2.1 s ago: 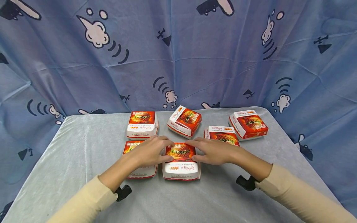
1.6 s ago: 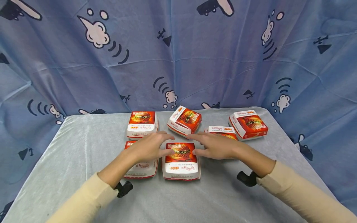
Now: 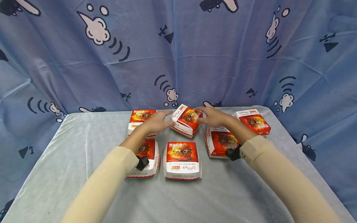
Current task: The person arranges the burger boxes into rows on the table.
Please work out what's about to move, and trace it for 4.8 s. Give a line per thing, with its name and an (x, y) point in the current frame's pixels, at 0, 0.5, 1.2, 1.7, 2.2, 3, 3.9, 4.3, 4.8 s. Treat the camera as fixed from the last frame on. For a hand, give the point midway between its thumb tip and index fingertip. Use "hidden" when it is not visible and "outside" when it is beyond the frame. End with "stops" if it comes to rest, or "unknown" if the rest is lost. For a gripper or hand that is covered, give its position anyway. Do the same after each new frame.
left hand: (180, 117) (183, 120) (185, 123) (186, 125) (184, 121) (185, 125) (183, 122) stops
right hand: (202, 114) (200, 117) (200, 115) (196, 119) stops

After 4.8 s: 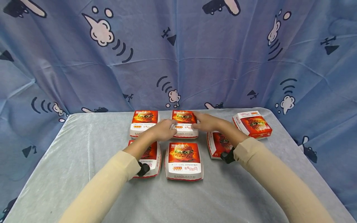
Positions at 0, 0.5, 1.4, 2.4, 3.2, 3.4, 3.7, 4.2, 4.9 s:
red and white burger box: (225, 142) (225, 142) (225, 142) (225, 142) (225, 142) (225, 142) (226, 143) (228, 145) (229, 151)
left hand: (183, 126) (182, 125) (182, 125) (195, 121) (216, 131) (219, 134) (223, 137) (227, 142) (227, 147)
right hand: (197, 117) (196, 119) (196, 118) (217, 117) (233, 125) (234, 127) (233, 130) (234, 134) (236, 140)

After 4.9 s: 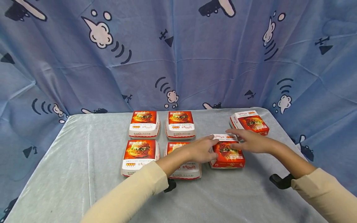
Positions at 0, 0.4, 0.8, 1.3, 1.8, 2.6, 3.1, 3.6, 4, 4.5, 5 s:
left hand: (224, 146) (224, 149) (224, 152) (223, 151) (223, 153) (225, 156) (219, 147) (218, 148) (218, 149) (220, 151) (221, 152)

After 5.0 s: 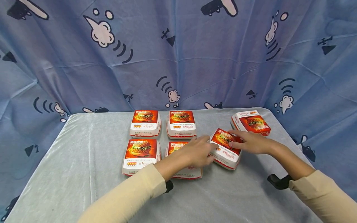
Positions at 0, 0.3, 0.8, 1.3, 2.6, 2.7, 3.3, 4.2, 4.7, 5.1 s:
red and white burger box: (225, 149) (226, 149) (226, 152) (227, 155) (228, 160) stops
left hand: (222, 152) (223, 149) (223, 152) (222, 152) (223, 153) (223, 153) (223, 152) (219, 127) (218, 120) (221, 120)
right hand: (233, 138) (233, 139) (232, 139) (231, 141) (232, 144) (232, 144) (232, 144) (255, 113) (259, 114) (255, 116)

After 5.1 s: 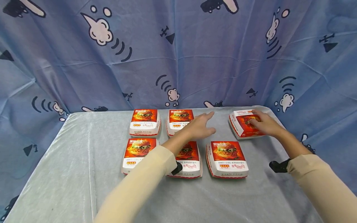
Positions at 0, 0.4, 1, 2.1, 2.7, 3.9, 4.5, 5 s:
red and white burger box: (248, 124) (237, 124) (228, 124) (221, 125) stops
left hand: (221, 119) (223, 121) (225, 126) (226, 133) (223, 128) (221, 130) stops
right hand: (256, 115) (245, 116) (235, 117) (234, 120) stops

